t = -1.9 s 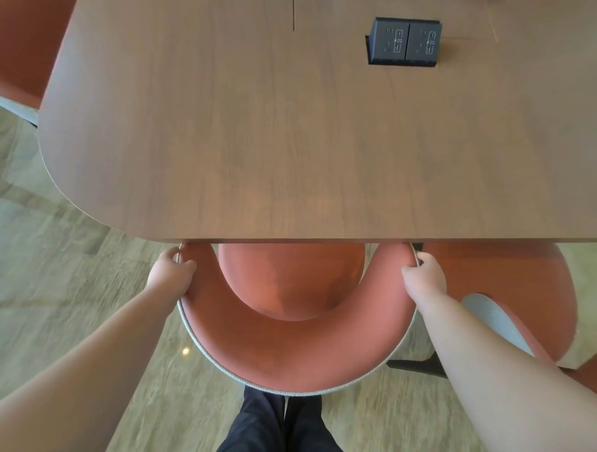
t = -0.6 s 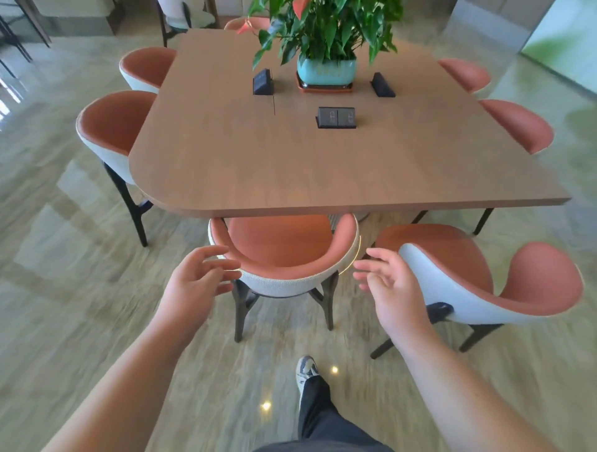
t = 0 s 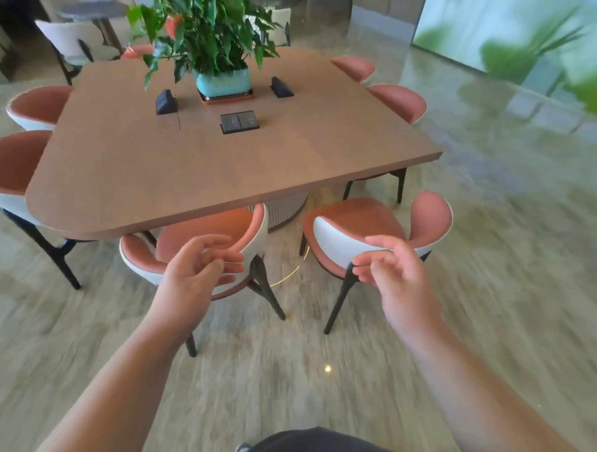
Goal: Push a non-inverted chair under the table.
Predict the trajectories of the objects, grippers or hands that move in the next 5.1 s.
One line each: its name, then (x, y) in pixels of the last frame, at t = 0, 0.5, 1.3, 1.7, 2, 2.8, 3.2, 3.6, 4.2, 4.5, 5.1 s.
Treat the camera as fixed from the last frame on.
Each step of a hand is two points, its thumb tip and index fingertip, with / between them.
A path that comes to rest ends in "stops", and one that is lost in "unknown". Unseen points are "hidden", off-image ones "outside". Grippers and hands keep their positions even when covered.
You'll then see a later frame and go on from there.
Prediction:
orange chair with grey curved back: (373, 233) (373, 233) (373, 233) (373, 233) (373, 233) (381, 239) (378, 244) (380, 249) (381, 244) (382, 239) (371, 224)
left hand: (212, 263)/(228, 243) (379, 252)/(397, 236) (359, 183)/(368, 172) (356, 188)/(365, 178) (363, 182)/(367, 172) (357, 215)/(345, 207) (344, 224)/(328, 229) (338, 223)/(326, 235) (333, 228)/(326, 229) (330, 223)/(324, 222) (316, 207)/(312, 205)
right hand: (377, 263)/(365, 244) (556, 265)/(553, 244) (486, 183)/(477, 170) (467, 182)/(457, 170) (461, 170)/(451, 160) (438, 197)/(428, 191) (431, 206)/(436, 192) (423, 205)/(435, 203) (427, 208)/(432, 204) (426, 202)/(429, 200) (407, 187)/(416, 182)

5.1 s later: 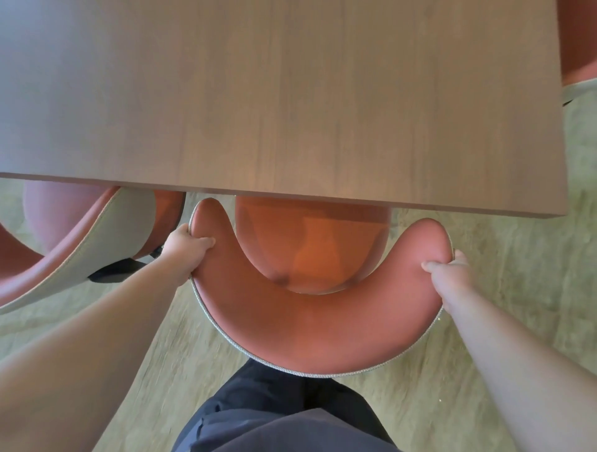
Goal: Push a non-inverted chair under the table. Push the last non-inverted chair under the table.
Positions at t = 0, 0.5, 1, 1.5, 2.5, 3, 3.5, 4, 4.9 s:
orange chair with grey curved back: (315, 289) (313, 278) (311, 278) (315, 257) stops
left hand: (213, 238)/(205, 234) (214, 222)/(208, 217) (219, 217)/(207, 216) (235, 264)/(230, 231) (242, 279)/(242, 247) (304, 354)/(351, 353) (79, 444)/outside unknown
right hand: (421, 262)/(455, 250) (415, 244)/(438, 237) (411, 236)/(436, 235) (392, 278)/(411, 246) (420, 302)/(421, 269) outside outside unknown

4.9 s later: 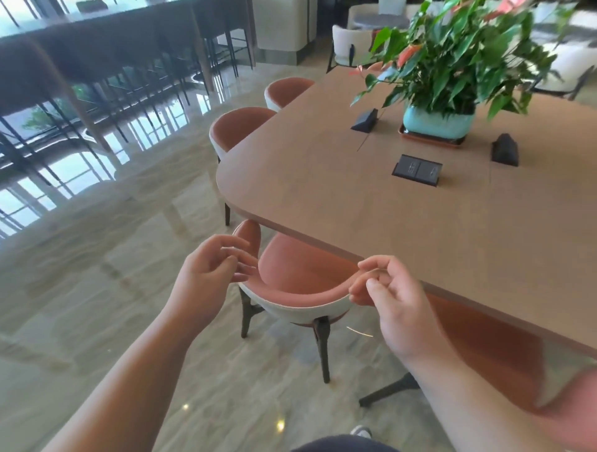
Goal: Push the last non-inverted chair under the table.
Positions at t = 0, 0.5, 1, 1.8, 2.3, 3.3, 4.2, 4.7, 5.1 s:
orange chair with grey curved back: (298, 280) (298, 280) (298, 280) (285, 296) (284, 300) (295, 304) (294, 296) stops
left hand: (225, 262)/(249, 252) (293, 245)/(312, 237) (251, 230)/(264, 225) (257, 235)/(246, 236) (250, 237)/(246, 234) (263, 241)/(259, 239) (268, 235)/(272, 233) (368, 265)/(378, 264) (436, 312)/(418, 298)
right hand: (372, 281)/(359, 272) (414, 280)/(402, 271) (363, 265)/(353, 255) (349, 274)/(376, 291) (353, 281)/(370, 290) (375, 289)/(393, 298) (382, 287)/(393, 280) (473, 315)/(467, 296) (584, 365)/(574, 343)

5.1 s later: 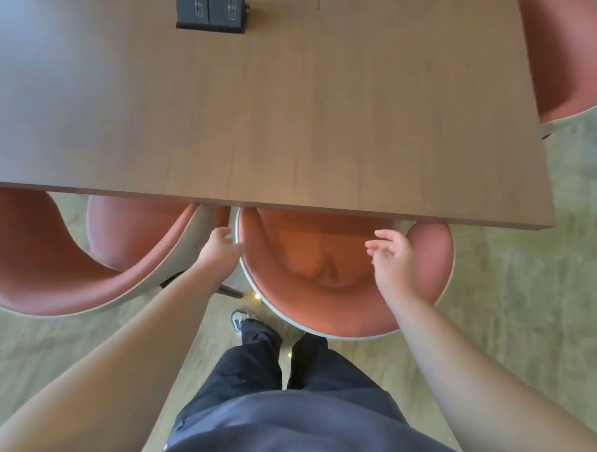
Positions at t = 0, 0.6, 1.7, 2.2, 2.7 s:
orange chair with grey curved back: (340, 275) (339, 284) (323, 293) (316, 285) (316, 283)
left hand: (239, 245)/(225, 228) (264, 235)/(246, 240) (238, 242)/(232, 247) (231, 230)/(225, 236) (234, 222)/(225, 230)
right hand: (384, 256)/(374, 236) (424, 250)/(451, 259) (416, 265)/(429, 265) (408, 252)/(424, 252) (403, 248)/(424, 255)

